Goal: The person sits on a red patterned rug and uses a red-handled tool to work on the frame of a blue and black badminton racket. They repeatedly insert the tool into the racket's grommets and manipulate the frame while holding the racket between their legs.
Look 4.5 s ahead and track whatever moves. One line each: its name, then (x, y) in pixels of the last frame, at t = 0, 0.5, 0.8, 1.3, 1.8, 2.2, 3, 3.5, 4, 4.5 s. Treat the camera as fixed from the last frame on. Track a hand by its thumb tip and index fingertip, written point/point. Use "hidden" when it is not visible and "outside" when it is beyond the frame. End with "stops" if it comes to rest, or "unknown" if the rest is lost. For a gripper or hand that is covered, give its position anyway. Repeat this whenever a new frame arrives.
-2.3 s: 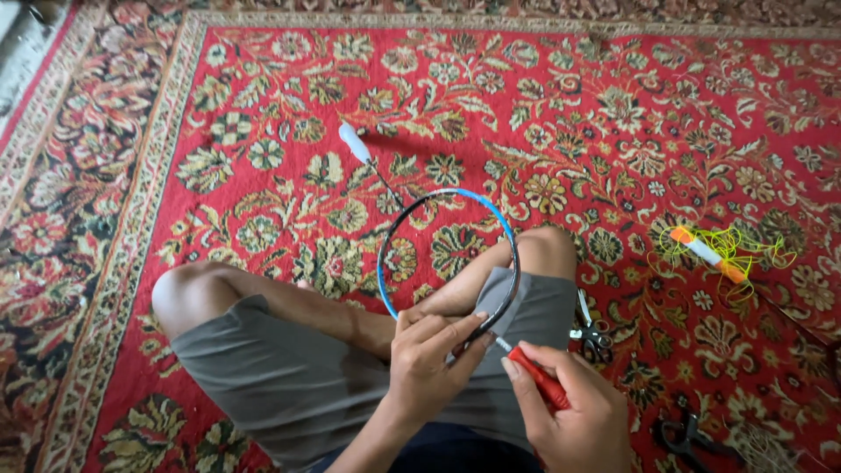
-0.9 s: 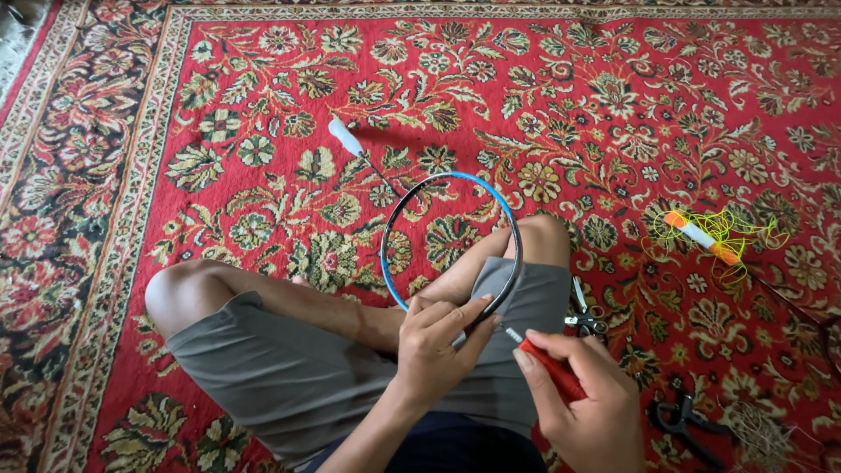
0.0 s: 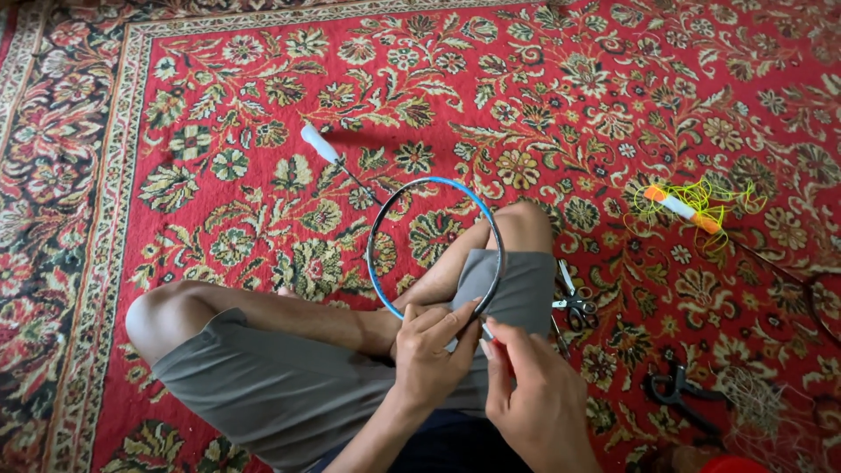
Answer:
blue and black badminton racket: (389, 210) (407, 203) (444, 224) (453, 234) (401, 206) (352, 217) (327, 232) (328, 233) (338, 235) (358, 237)
red-handled awl tool: (494, 344) (509, 343) (562, 345) (587, 341) (611, 338) hidden hidden hidden hidden hidden
small black and yellow cutting pliers: hidden hidden hidden (563, 287) (585, 260) (521, 338) (497, 343) (490, 345) (498, 355) (533, 356)
left hand: (479, 317)/(480, 300) (473, 326)/(480, 302) (496, 333)/(507, 310) (514, 324)/(514, 304) (479, 303)/(475, 280) (460, 322)/(461, 299) (456, 331)/(458, 315) (451, 336)/(455, 316) (445, 359)/(456, 338) (462, 360)/(474, 315)
right hand: (489, 345)/(490, 326) (501, 347)/(488, 324) (515, 342)/(509, 341) (569, 299)/(563, 294) (582, 250)/(580, 268) (521, 347)/(507, 302) (498, 337)/(484, 308) (488, 342)/(479, 312) (490, 392)/(470, 350) (528, 357)/(515, 314)

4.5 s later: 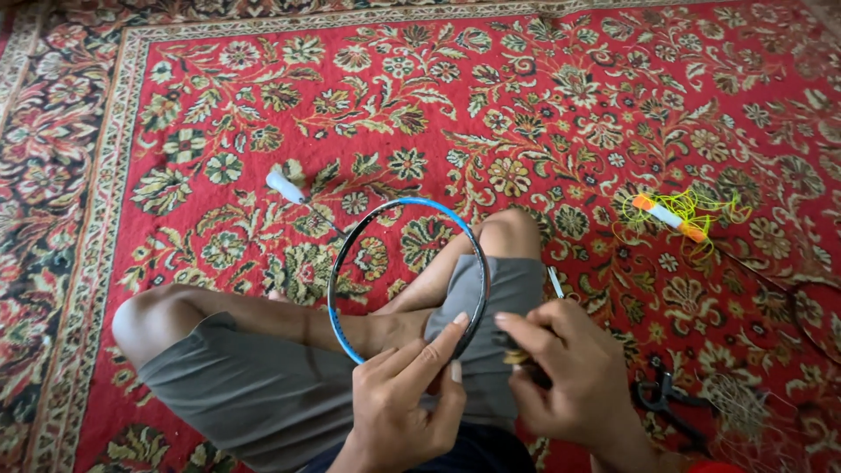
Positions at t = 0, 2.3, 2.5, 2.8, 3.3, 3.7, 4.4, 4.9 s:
blue and black badminton racket: (350, 239) hidden (304, 255) (294, 233) (294, 240) (294, 242) (322, 247) (326, 248)
red-handled awl tool: hidden hidden hidden (571, 300) (490, 382) (470, 364) (468, 383) (466, 374)
right hand: (516, 359)/(503, 316) (538, 329)/(544, 335) (535, 335)/(540, 334) (567, 288)/(563, 286) (447, 386)/(465, 368) (428, 363)/(438, 348) (432, 374)/(435, 372) (449, 374)/(453, 371)

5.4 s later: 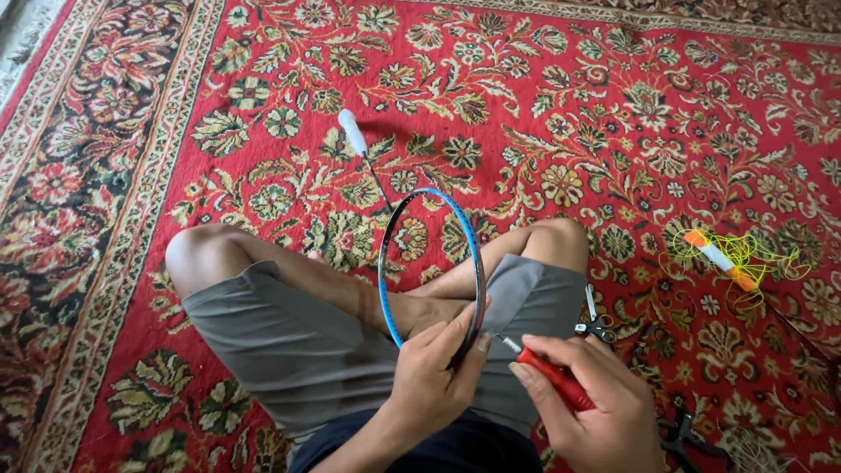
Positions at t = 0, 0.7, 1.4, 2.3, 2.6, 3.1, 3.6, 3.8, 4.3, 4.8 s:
blue and black badminton racket: (396, 215) (400, 222) (382, 233) (423, 241) (424, 241) (427, 240) (429, 240) (429, 241) (429, 241) (412, 244)
red-handled awl tool: (547, 372) (507, 373) (463, 385) (476, 374) (476, 376) (472, 378) (472, 380) (470, 382) (468, 383) (459, 371)
left hand: (486, 338)/(488, 297) (481, 353)/(485, 311) (448, 373)/(470, 320) (430, 377)/(453, 352) (429, 379)/(455, 351) (439, 376)/(454, 358) (438, 376)/(452, 362) (444, 374)/(453, 367) (447, 374)/(453, 364) (445, 391)/(449, 364)
right hand: (518, 368)/(523, 336) (505, 378)/(499, 350) (467, 389)/(464, 384) (455, 377)/(460, 360) (456, 375)/(461, 365) (454, 376)/(460, 365) (456, 377)/(461, 365) (455, 379)/(460, 367) (457, 379)/(454, 366) (454, 373)/(452, 351)

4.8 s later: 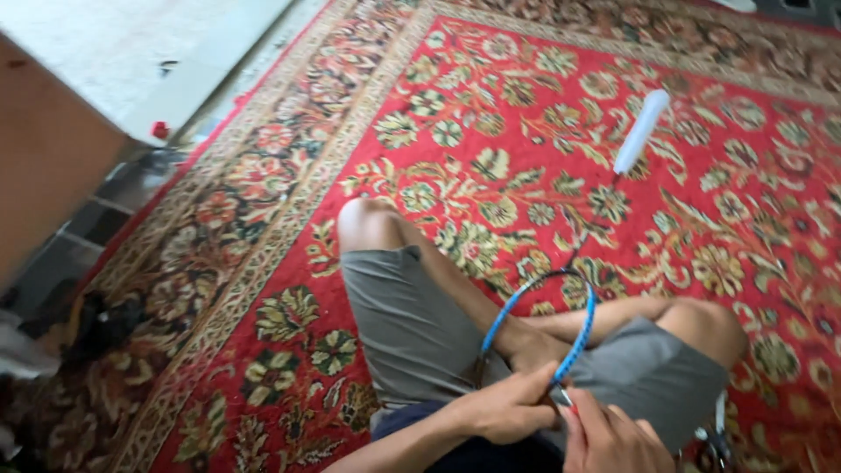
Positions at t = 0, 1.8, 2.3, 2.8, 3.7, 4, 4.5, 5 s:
blue and black badminton racket: (568, 271) hidden hidden (521, 244) (541, 250) (548, 256) (548, 265) (553, 257)
red-handled awl tool: (573, 409) hidden hidden (565, 403) (571, 403) (575, 412) (559, 420) (553, 405)

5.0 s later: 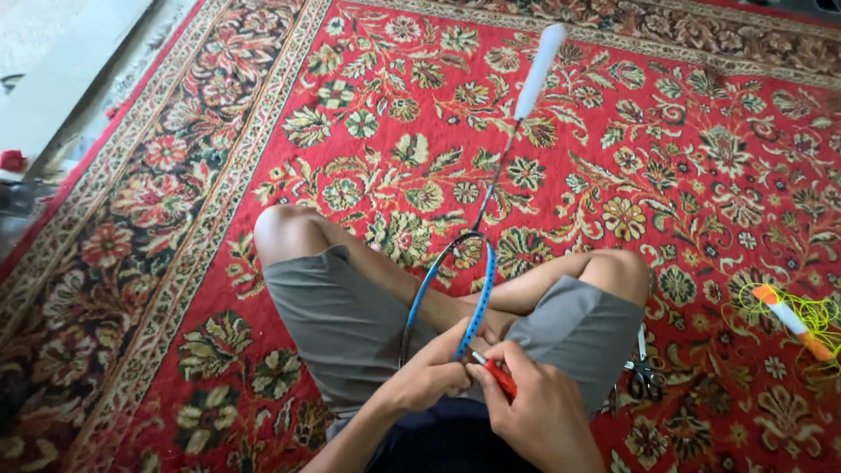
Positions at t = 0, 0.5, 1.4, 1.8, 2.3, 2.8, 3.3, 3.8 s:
blue and black badminton racket: (474, 233) (506, 174) (493, 189) (504, 201) (524, 195) (515, 183) (510, 186) (505, 220)
red-handled awl tool: (497, 376) (563, 391) (534, 393) (538, 399) (596, 412) (592, 414) (584, 414) (561, 413)
left hand: (463, 382)/(492, 347) (501, 330)/(513, 330) (505, 374)/(501, 352) (514, 376)/(511, 356) (523, 367)/(531, 360) (520, 371)/(527, 359) (516, 376)/(516, 360) (504, 404)/(510, 376)
right hand: (480, 374)/(488, 365) (531, 374)/(544, 355) (525, 390)/(523, 361) (545, 392)/(527, 377) (564, 391)/(577, 383) (556, 389)/(567, 383) (548, 393)/(563, 381) (532, 399)/(547, 388)

